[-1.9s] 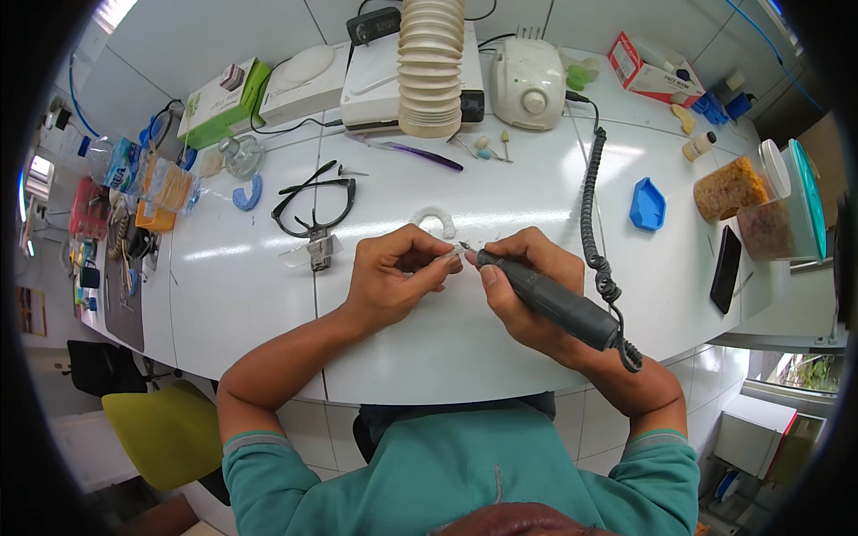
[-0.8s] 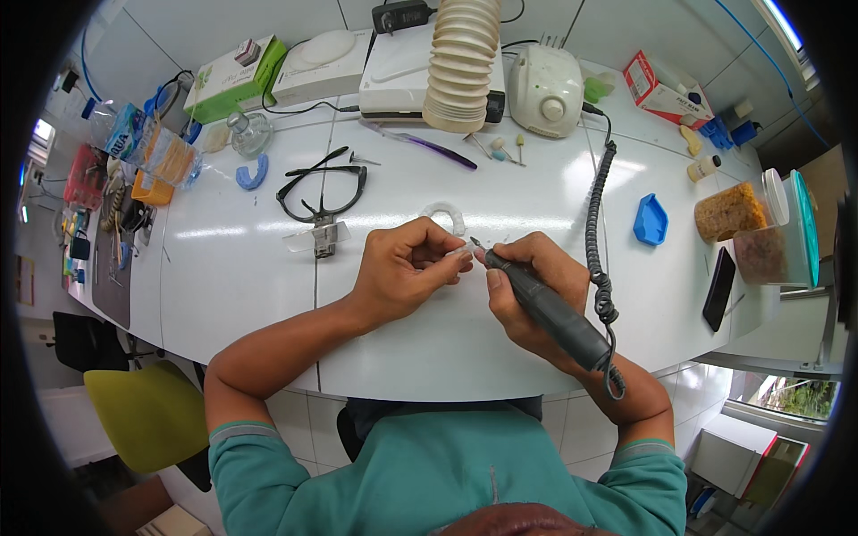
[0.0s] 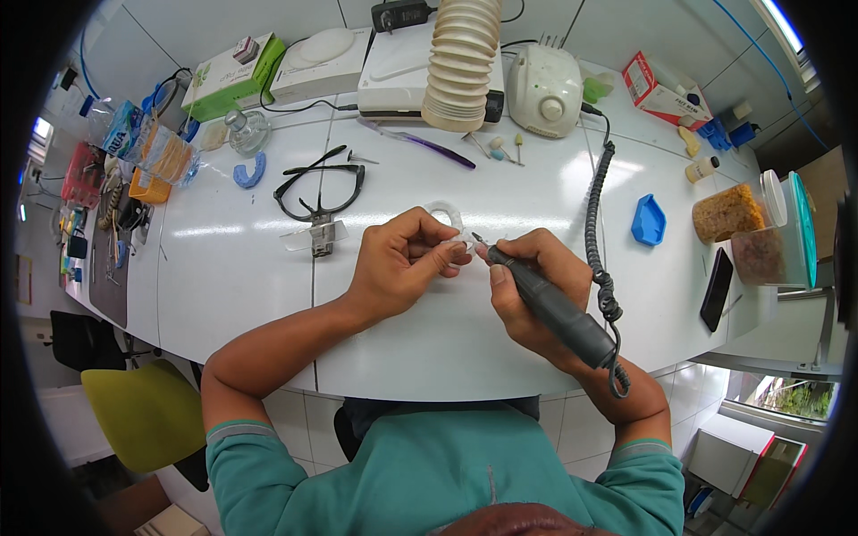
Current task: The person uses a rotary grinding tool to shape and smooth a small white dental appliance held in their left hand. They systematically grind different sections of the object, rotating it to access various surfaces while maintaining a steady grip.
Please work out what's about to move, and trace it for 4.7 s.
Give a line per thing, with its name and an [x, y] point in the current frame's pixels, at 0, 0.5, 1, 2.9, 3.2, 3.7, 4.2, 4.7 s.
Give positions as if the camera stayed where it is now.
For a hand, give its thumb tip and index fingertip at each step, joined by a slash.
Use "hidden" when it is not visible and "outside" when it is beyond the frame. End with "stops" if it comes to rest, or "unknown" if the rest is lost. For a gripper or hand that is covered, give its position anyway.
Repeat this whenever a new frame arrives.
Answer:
dark grey rotary grinding handpiece: [551, 306] [554, 298] [558, 291] [553, 295] [552, 294] [552, 296] [555, 292] [527, 284]
right hand: [491, 269]/[502, 251] [493, 265]/[504, 248] [498, 260]/[506, 248] [489, 264]/[501, 249] [489, 263]/[500, 250] [489, 264]/[501, 248] [495, 256]/[506, 236] [483, 258]/[491, 235]

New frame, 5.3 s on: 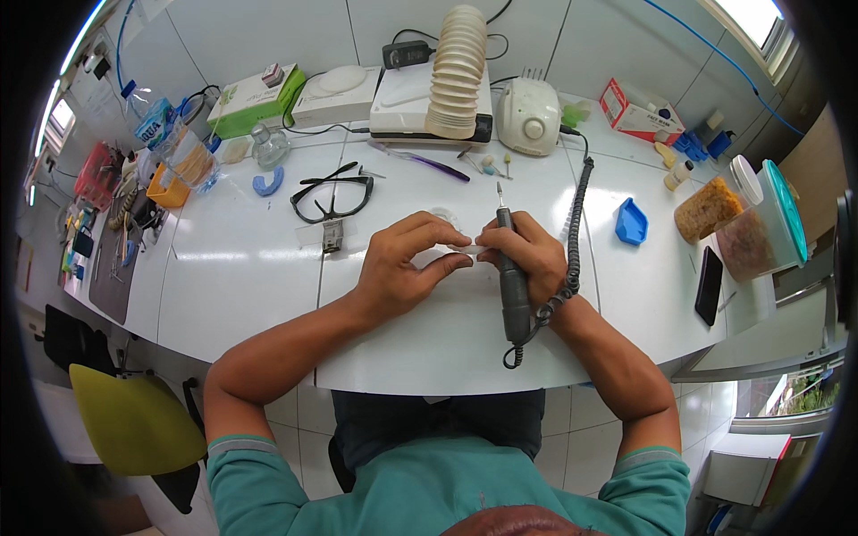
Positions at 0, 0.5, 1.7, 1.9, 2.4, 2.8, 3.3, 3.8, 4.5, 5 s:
dark grey rotary grinding handpiece: [513, 277] [510, 286] [529, 270] [528, 273] [533, 273] [527, 273] [529, 271] [528, 276] [559, 259] [531, 276]
left hand: [463, 266]/[464, 245] [450, 240]/[445, 246] [458, 265]/[454, 255] [456, 266]/[454, 256] [458, 267]/[455, 257] [457, 262]/[458, 253] [453, 259]/[458, 250] [454, 263]/[458, 253] [452, 257]/[450, 244] [456, 259]/[452, 242]
right hand: [484, 256]/[481, 239] [491, 266]/[477, 252] [480, 263]/[477, 244] [481, 265]/[476, 251] [480, 266]/[481, 252] [476, 270]/[477, 250] [476, 271]/[483, 250] [477, 271]/[484, 254] [503, 235]/[505, 238] [480, 260]/[486, 246]

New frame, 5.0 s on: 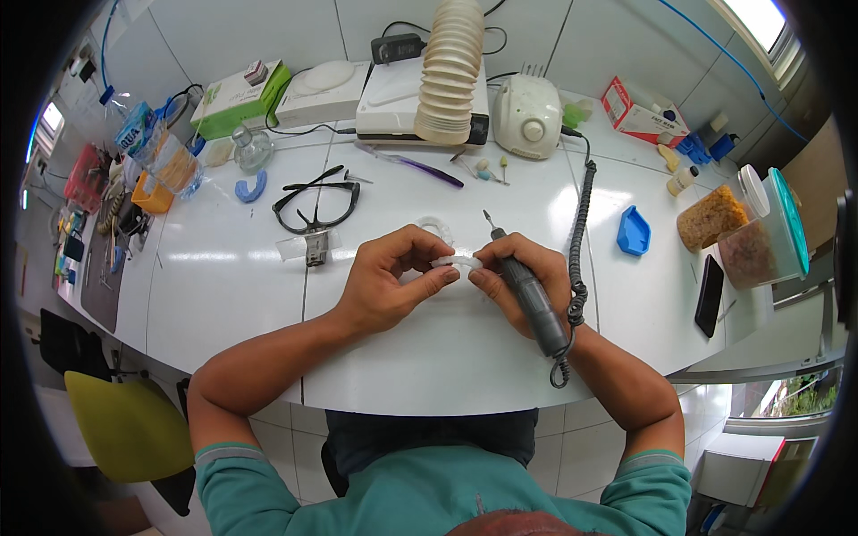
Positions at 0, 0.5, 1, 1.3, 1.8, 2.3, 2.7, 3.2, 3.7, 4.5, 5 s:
dark grey rotary grinding handpiece: [528, 292] [566, 274] [568, 291] [567, 291] [562, 294] [559, 295] [558, 296] [554, 299] stops
left hand: [448, 273]/[444, 254] [449, 275]/[443, 265] stops
right hand: [475, 274]/[481, 259] [508, 254]/[503, 224] [500, 269]/[503, 262] [497, 267]/[500, 264] [499, 270]/[499, 262] [492, 271]/[494, 262] [487, 270]/[492, 263] [489, 273]/[492, 263] stops

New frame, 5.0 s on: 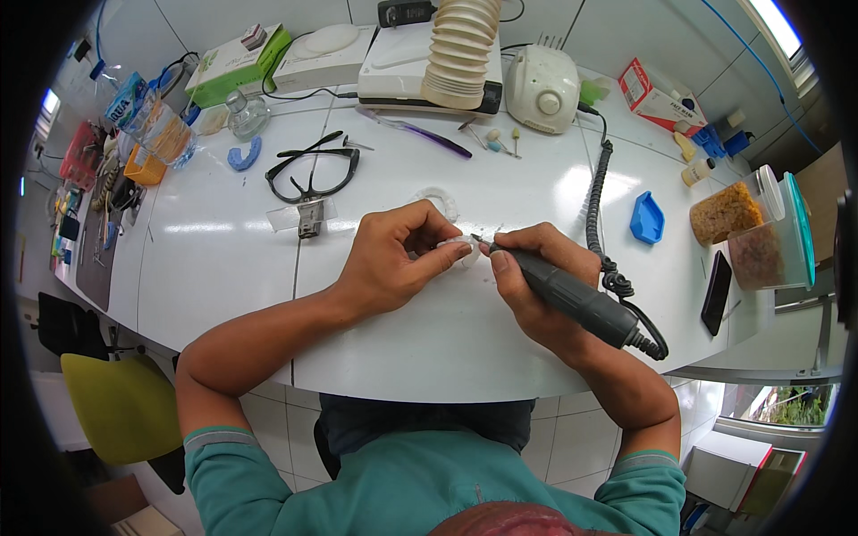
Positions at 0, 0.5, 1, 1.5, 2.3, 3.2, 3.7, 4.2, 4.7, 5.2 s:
dark grey rotary grinding handpiece: [562, 291] [583, 281] [572, 280] [565, 282] [560, 286] [559, 284] [575, 281] [563, 282] [561, 275] [558, 276]
left hand: [464, 250]/[450, 243] [454, 241]/[448, 235] [449, 237]/[449, 223] [456, 249]/[450, 237] [460, 248]/[452, 239] [460, 246]/[453, 235] [449, 240]/[449, 229] stops
right hand: [492, 256]/[501, 244] [517, 239]/[519, 226] [505, 245]/[509, 232] [497, 246]/[504, 237] [494, 253]/[501, 239] [497, 248]/[503, 232] [509, 245]/[512, 230] [502, 247]/[505, 235] [499, 245]/[499, 237] [494, 245]/[497, 237]

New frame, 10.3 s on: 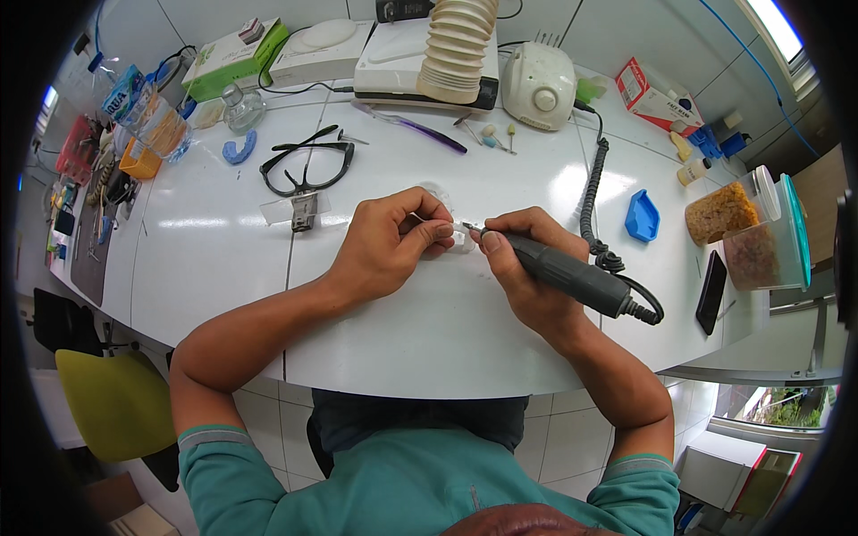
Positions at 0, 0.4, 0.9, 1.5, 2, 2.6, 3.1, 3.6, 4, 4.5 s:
dark grey rotary grinding handpiece: [555, 269] [542, 261] [514, 273] [510, 278] [537, 264] [581, 249] [586, 250] [578, 254] [577, 258] [574, 260]
translucent white dental appliance: [459, 236] [464, 225] [457, 234] [463, 239] [461, 228] [463, 219] [455, 207] [453, 208] [448, 219] [449, 221]
left hand: [445, 224]/[444, 225] [437, 223]/[440, 222] [453, 247]/[454, 232] [449, 220]/[441, 233] [449, 245]/[452, 219] [437, 233]/[434, 224] [431, 229]/[428, 212] [437, 228]/[444, 198] [433, 231]/[432, 216] [438, 232]/[436, 221]
right hand: [485, 235]/[492, 228] [484, 232]/[498, 199] [472, 242]/[481, 227] [492, 247]/[481, 231] [483, 233]/[486, 229] [521, 216]/[516, 188] [531, 212]/[517, 194] [522, 220]/[507, 206] [515, 225]/[506, 214] [509, 230]/[502, 221]

